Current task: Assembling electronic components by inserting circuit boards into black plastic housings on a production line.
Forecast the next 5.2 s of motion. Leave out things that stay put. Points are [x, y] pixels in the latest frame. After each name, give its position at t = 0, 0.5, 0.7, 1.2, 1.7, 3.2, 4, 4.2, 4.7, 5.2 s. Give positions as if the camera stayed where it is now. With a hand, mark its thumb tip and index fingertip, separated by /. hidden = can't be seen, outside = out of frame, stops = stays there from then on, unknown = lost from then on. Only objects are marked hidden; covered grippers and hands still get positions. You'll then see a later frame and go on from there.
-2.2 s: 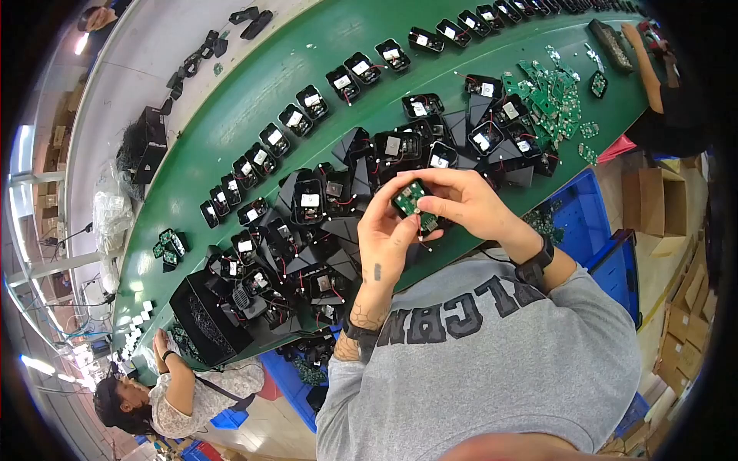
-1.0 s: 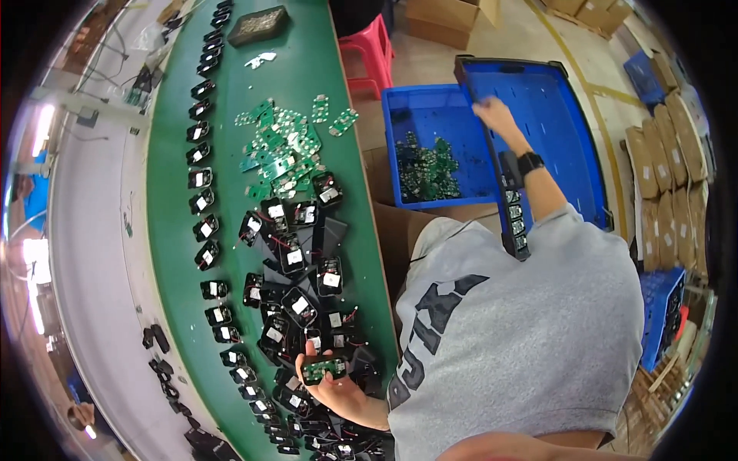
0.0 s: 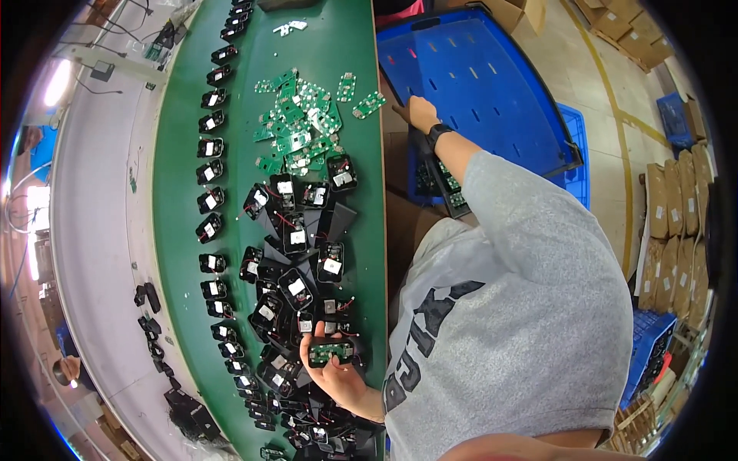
black housing with green circuit board: [331, 353] [335, 331] [337, 334] [342, 305] [460, 107] hidden hidden hidden hidden hidden
large blue tray with black rim: [479, 101] [472, 100] [448, 102] stops
black plastic housing: [259, 426] [259, 426] [259, 426] [259, 426] [259, 426] [264, 445] [284, 325] [286, 329] [291, 323] [296, 320]
left hand: [333, 357]/[305, 337] [340, 338]/[311, 311] [341, 339]/[314, 315] [354, 309]/[323, 291] [340, 314]/[333, 292] [269, 443]/[255, 441] [285, 343]/[252, 328] [287, 346]/[255, 332] [291, 340]/[260, 326] unknown
right hand: [396, 110]/[409, 110] [426, 119]/[429, 115] [429, 104]/[435, 104] [397, 189]/[382, 179] [453, 121]/[464, 108] [283, 81]/[281, 77] [279, 289]/[273, 287] [282, 293]/[278, 293] [288, 302]/[283, 296] [288, 287]/[283, 287]

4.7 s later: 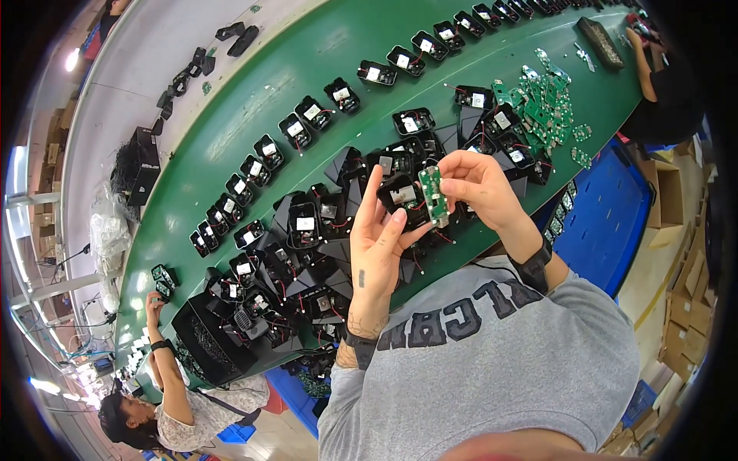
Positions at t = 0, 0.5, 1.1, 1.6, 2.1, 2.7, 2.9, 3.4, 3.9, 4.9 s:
black plastic housing: [402, 198] [407, 202] [413, 207] [418, 203] [425, 215] [440, 137] [499, 53] [511, 53] [509, 53] [505, 55]
green circuit board: [434, 196] [442, 190] [416, 210] [418, 201] [425, 215] [490, 81] [502, 53] [513, 52] [510, 52] [505, 54]
black plastic housing: [199, 243] [199, 243] [199, 243] [199, 243] [199, 243] [199, 243] [199, 243] [195, 248] [197, 245] [212, 252]
right hand: [442, 184]/[436, 175] [450, 175]/[438, 169] [429, 203]/[424, 185] [430, 195]/[433, 187] [433, 210]/[408, 177] [450, 134]/[434, 110] [499, 46]/[490, 35] [508, 45]/[509, 30] [496, 54]/[503, 56] [505, 93]/[503, 78]

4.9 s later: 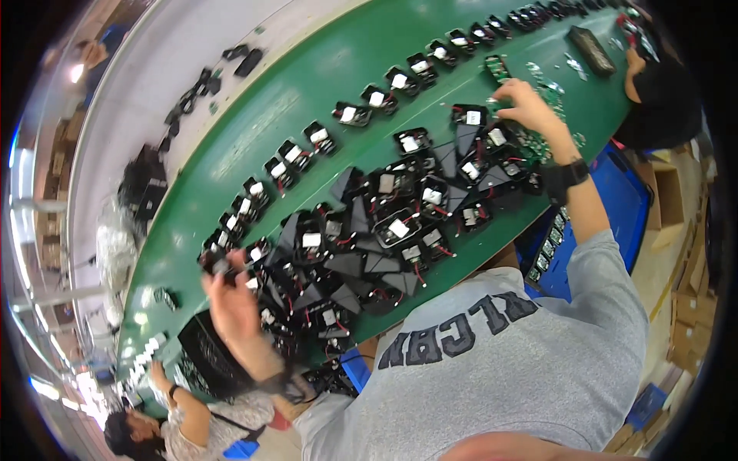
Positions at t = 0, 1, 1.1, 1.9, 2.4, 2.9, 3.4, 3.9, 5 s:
black plastic housing: [219, 265] [387, 220] [387, 218] [414, 229] [415, 224] [410, 227] [396, 243] [400, 244] [355, 274]
green circuit board: hidden [410, 222] [409, 222] [420, 230] [419, 222] [411, 225] [402, 238] [407, 238] [374, 236]
left hand: [219, 277]/[209, 256] [398, 232]/[369, 200] [397, 231]/[369, 199] [415, 235]/[394, 204] [419, 240]/[397, 206] [415, 239]/[394, 210] [403, 249]/[377, 212] [405, 251]/[379, 203] [376, 267]/[339, 225]
right hand: [501, 110]/[499, 95] [444, 224]/[444, 216] [442, 227]/[441, 220] [436, 226]/[422, 200] [429, 220]/[421, 208] [423, 221]/[422, 210] [412, 231]/[400, 212] [416, 232]/[393, 208] [390, 229]/[369, 209]

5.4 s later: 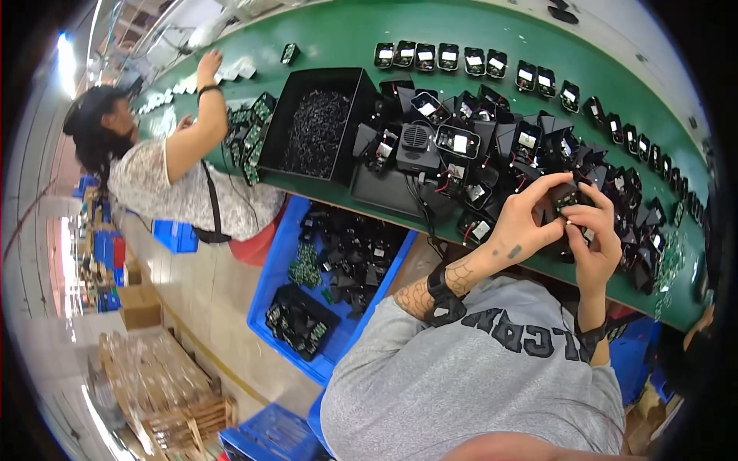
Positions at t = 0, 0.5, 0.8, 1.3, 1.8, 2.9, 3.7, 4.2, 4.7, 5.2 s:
black plastic housing: [568, 205] [519, 193] [520, 194] [536, 204] [570, 214] [646, 235] [613, 189] [390, 17] [332, 53] [336, 46]
green circuit board: [570, 206] [519, 191] [525, 196] [543, 209] [579, 218] [651, 236] hidden hidden [334, 51] [338, 42]
left hand: [561, 226]/[567, 178] [512, 201]/[509, 167] [504, 205]/[496, 164] [513, 216]/[507, 175] [539, 226]/[538, 185] [604, 217]/[600, 208] [610, 208]/[600, 171] [354, 31]/[357, 18] [315, 57]/[316, 52] [391, 38]/[371, 45]
right hand: [573, 224]/[575, 219] [538, 211]/[530, 209] [527, 218]/[532, 221] [527, 227]/[530, 231] [552, 234]/[554, 240] [623, 249]/[627, 243] [614, 201]/[611, 196] [651, 228]/[648, 220] [664, 238]/[663, 234] [581, 98]/[585, 84]

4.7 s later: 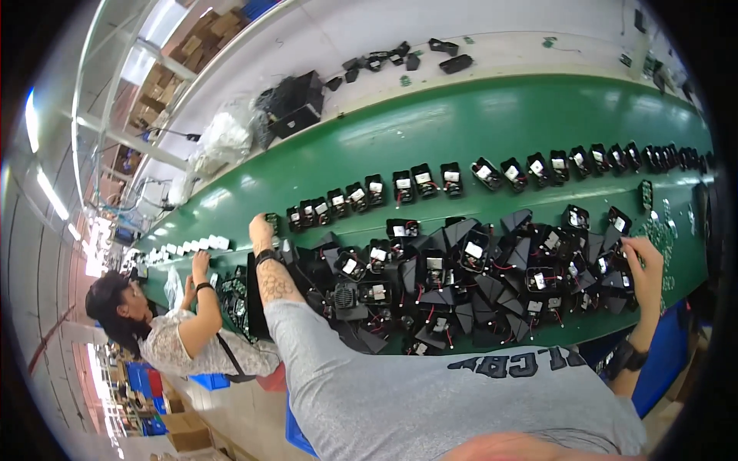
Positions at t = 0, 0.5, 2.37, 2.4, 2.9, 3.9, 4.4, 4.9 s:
bunch of black housings: hidden hidden [391, 190] [391, 190] [404, 184] [323, 280] [332, 293] [323, 298]
bunch of black housings: hidden hidden [429, 200] [429, 200] [428, 193] [427, 196] [432, 174] [381, 244]
left hand: [265, 220]/[264, 213] [312, 187]/[303, 193] [405, 220]/[374, 173] [404, 220]/[374, 173] [413, 208]/[402, 168] [333, 283]/[306, 268] [323, 304]/[304, 289] [313, 320]/[305, 305]
right hand: [629, 248]/[627, 242] [479, 175]/[487, 145] [414, 205]/[430, 162] [415, 204]/[430, 163] [424, 214]/[430, 167] [435, 221]/[414, 177] [445, 187]/[435, 160] [394, 255]/[363, 237]

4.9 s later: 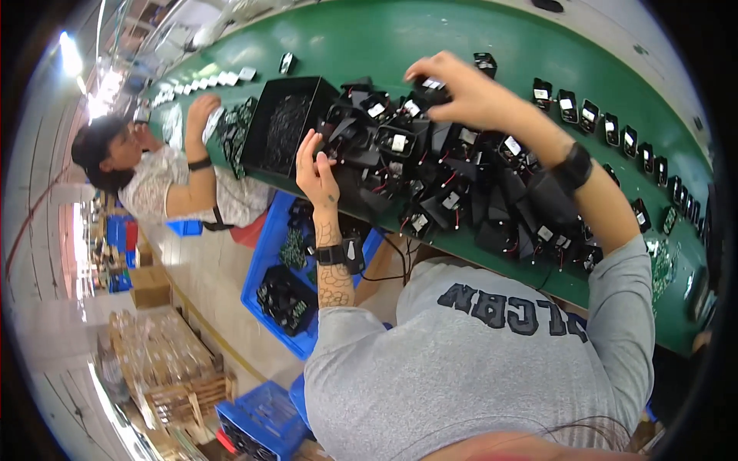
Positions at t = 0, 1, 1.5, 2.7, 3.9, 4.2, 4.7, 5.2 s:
black plastic housing: [454, 66] [450, 64] [437, 74] [390, 108] hidden hidden hidden hidden
black plastic housing: [542, 93] [542, 93] [542, 93] [542, 93] [542, 93] [507, 78] [542, 127] [580, 184]
left hand: [320, 152]/[317, 135] [385, 176]/[349, 150] [376, 183]/[348, 158] [408, 184]/[368, 153] [475, 97]/[484, 87] [508, 77]/[501, 68] [526, 109]/[529, 100] [574, 191]/[570, 152]
right hand: [439, 109]/[415, 77] [449, 81]/[440, 51] [444, 78]/[449, 74] [388, 141]/[394, 128] [643, 209]/[646, 182] [679, 288]/[678, 276] [647, 251]/[654, 252] [612, 217]/[622, 221]

